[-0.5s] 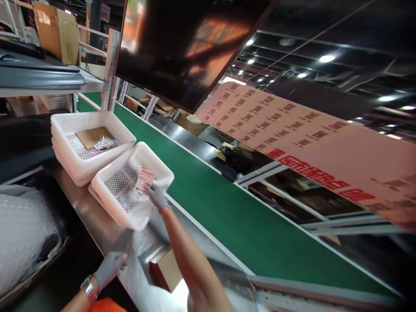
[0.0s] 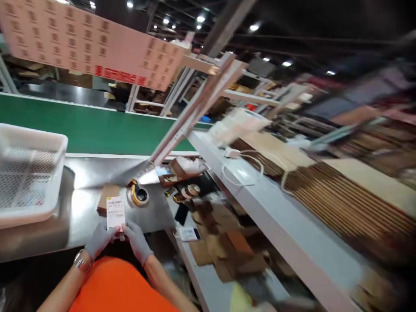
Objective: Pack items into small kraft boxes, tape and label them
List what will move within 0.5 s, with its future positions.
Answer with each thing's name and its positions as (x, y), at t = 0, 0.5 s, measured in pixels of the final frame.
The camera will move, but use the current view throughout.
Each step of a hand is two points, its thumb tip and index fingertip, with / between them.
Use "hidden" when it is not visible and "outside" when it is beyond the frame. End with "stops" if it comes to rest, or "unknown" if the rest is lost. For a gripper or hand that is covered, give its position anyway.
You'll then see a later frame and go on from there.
printed shipping label: (116, 212) (164, 245)
left hand: (123, 226)/(121, 230) (175, 269)/(166, 266)
right hand: (121, 222)/(119, 230) (180, 269)/(169, 271)

